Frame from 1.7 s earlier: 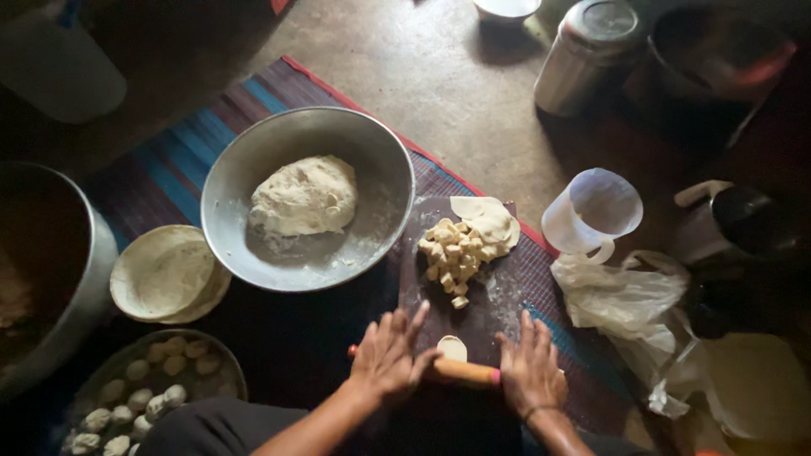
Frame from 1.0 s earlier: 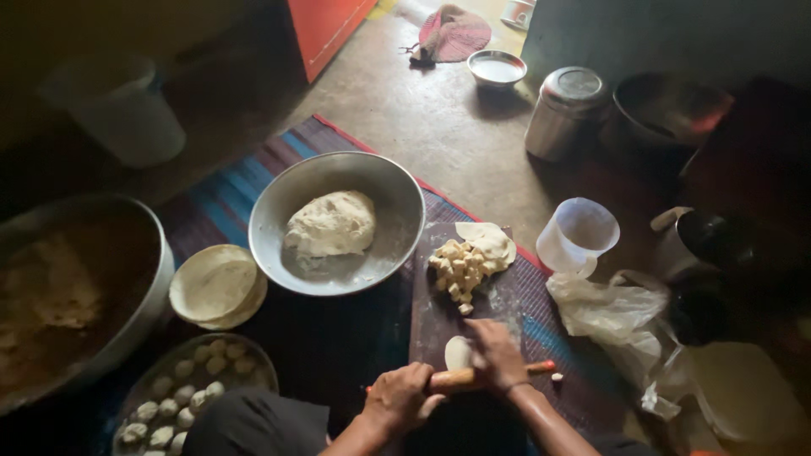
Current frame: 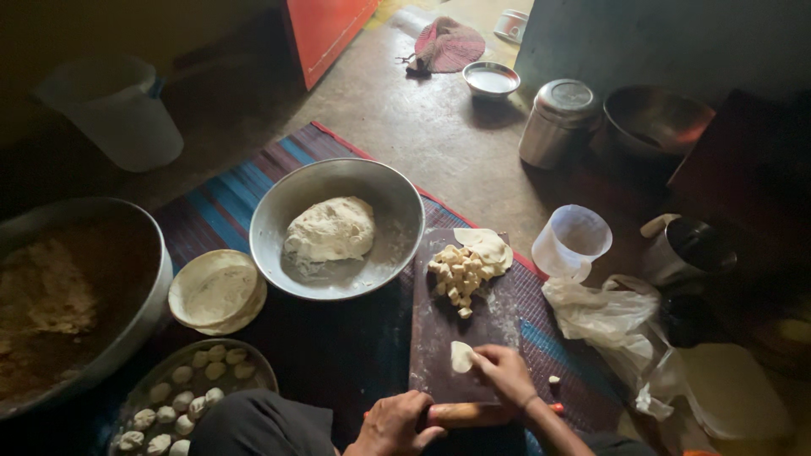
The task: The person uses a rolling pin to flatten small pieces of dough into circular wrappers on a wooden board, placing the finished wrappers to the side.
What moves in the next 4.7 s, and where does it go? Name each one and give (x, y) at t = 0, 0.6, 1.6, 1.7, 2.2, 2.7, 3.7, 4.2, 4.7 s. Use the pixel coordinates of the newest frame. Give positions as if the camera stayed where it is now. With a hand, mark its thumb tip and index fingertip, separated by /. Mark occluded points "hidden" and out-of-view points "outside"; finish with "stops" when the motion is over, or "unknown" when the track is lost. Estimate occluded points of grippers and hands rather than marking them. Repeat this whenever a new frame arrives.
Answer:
wooden rolling pin: (461, 414) (465, 353) (465, 360) (464, 363) (464, 395) (460, 400) (465, 400) (453, 420) (440, 433)
small dough piece: (461, 357) (462, 362) (462, 362) (462, 362) (462, 362) (446, 358) (479, 249) stops
left hand: (440, 436)/(427, 411) (446, 328)/(429, 286) (445, 333)/(425, 289) (444, 338)/(425, 292) (440, 422)/(430, 392) (434, 417)/(422, 398) (443, 420)/(426, 400) (437, 432)/(420, 413) (433, 427)/(423, 416)
right hand: (472, 359)/(468, 358) (503, 314)/(520, 301) (503, 320)/(523, 307) (501, 324)/(521, 309) (481, 354)/(480, 337) (450, 351)/(452, 339) (461, 280)/(467, 270) (451, 370)/(446, 360) (388, 367)/(391, 326)

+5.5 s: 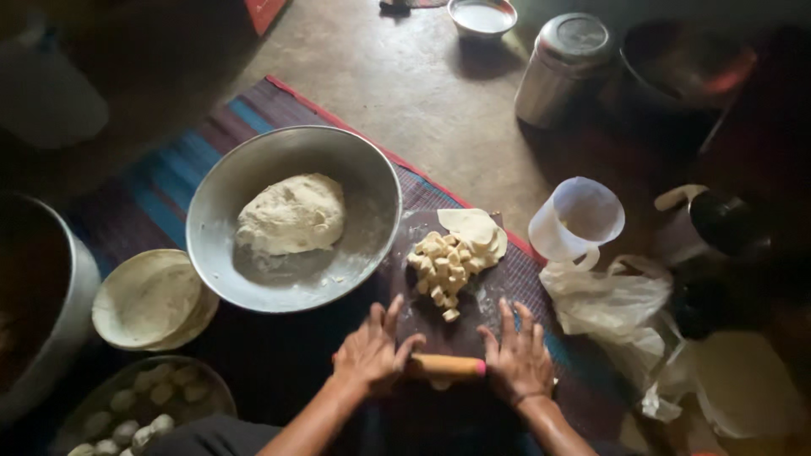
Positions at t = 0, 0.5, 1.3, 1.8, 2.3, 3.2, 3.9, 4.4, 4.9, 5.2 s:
wooden rolling pin: (445, 366) (449, 357) (457, 432) (454, 386) (457, 364) (445, 424) (445, 413) (448, 406) (447, 404) (459, 391)
small dough piece: (441, 383) (441, 383) (443, 374) (451, 374) (451, 374) (444, 369) (439, 367) (487, 225) stops
left hand: (427, 338)/(403, 292) (425, 327)/(406, 279) (435, 443)/(407, 422) (430, 372)/(401, 313) (430, 328)/(406, 278) (418, 447)/(402, 422) (420, 432)/(406, 407) (426, 429)/(410, 399) (425, 405)/(416, 399) (435, 411)/(414, 390)
right hand: (489, 330)/(509, 301) (491, 323)/(514, 293) (446, 345)/(449, 333) (499, 345)/(512, 324) (497, 323)/(517, 298) (464, 355)/(460, 328) (447, 333)/(445, 329) (476, 260)/(472, 246) (479, 279)/(492, 271) (488, 298)/(486, 276)

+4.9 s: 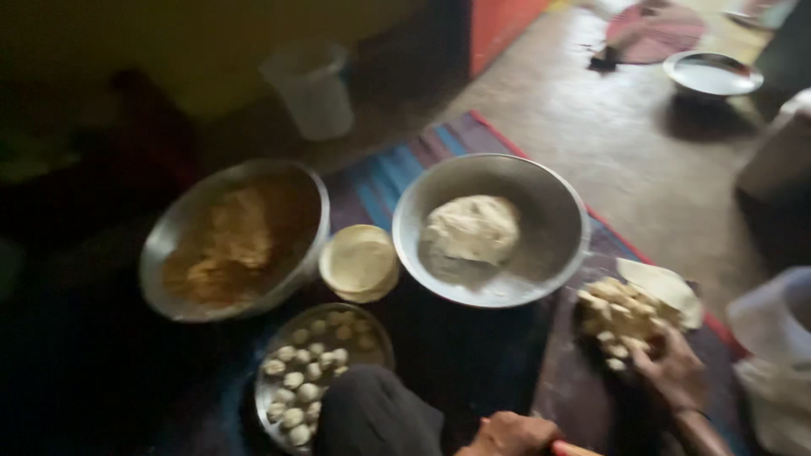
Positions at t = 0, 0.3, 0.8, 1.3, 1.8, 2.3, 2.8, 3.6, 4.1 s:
wooden rolling pin: (578, 452) (593, 444) (578, 427) (577, 436) (593, 445) (599, 406) (601, 404) outside (578, 431)
small dough piece: hidden hidden (595, 400) (606, 407) (621, 416) (621, 416) (621, 416) outside (587, 432)
left hand: (553, 444)/(543, 435) (563, 454)/(541, 425) (556, 445)/(536, 414) (554, 454)/(541, 419) (563, 450)/(544, 418) (582, 368)/(554, 312) (587, 363)/(571, 310) outside/(539, 438) (547, 436)/(545, 411)
right hand: (628, 339)/(646, 336) (634, 364)/(635, 339) (584, 408)/(591, 394) (520, 368)/(530, 329) (599, 362)/(597, 342) (649, 383)/(685, 365) (661, 371)/(701, 354) (594, 396)/(596, 376) (583, 404)/(584, 410)

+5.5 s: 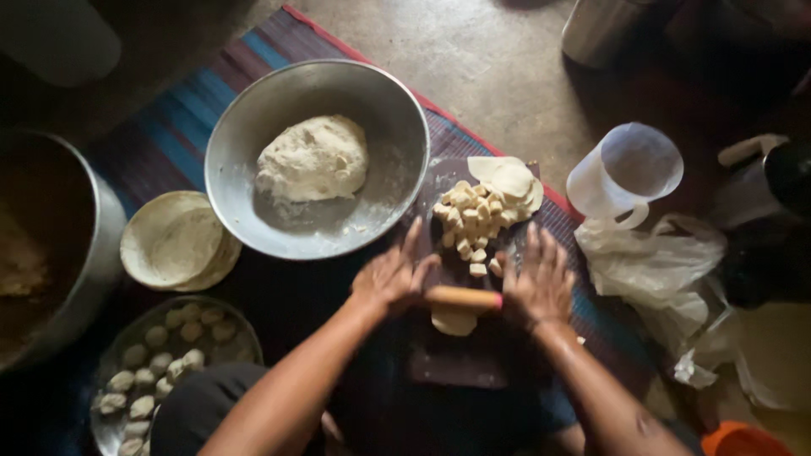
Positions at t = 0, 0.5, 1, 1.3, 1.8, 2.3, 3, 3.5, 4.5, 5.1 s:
wooden rolling pin: (461, 298) (459, 306) (460, 325) (454, 342) (466, 335) (464, 347) (456, 359) (458, 334) (476, 323) (470, 352)
small dough piece: (454, 320) (454, 320) (456, 318) (447, 327) (486, 302) (525, 220) stops
small dough piece: (495, 266) (495, 266) (495, 266) (495, 266) (495, 266) (493, 256) (477, 293) (467, 316) (477, 317) (479, 317)
left hand: (433, 269)/(413, 221) (430, 286)/(416, 240) (434, 339)/(416, 323) (432, 364)/(416, 335) (431, 345)/(423, 329) (428, 357)/(420, 338) (424, 367)/(417, 341) (422, 349)/(406, 330) (458, 301)/(441, 246) (458, 363)/(429, 343)
right hand: (502, 263)/(532, 230) (501, 276)/(532, 246) (462, 338)/(461, 301) (465, 321)/(461, 321) (502, 276)/(498, 281) (496, 251)/(501, 238) (400, 299)/(405, 250) (496, 267)/(502, 251) (519, 289)/(546, 267) (497, 310)/(507, 280)

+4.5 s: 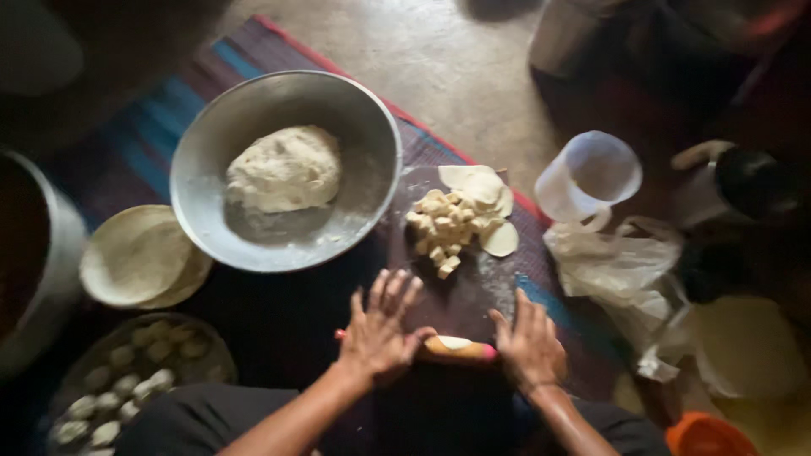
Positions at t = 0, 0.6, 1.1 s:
wooden rolling pin: (452, 348) (447, 379) (432, 405)
left hand: (434, 326)/(416, 272) (435, 390)/(406, 370) (415, 422)/(384, 397)
right hand: (495, 312)/(520, 289) (474, 333)/(482, 303) (453, 331)/(456, 316)

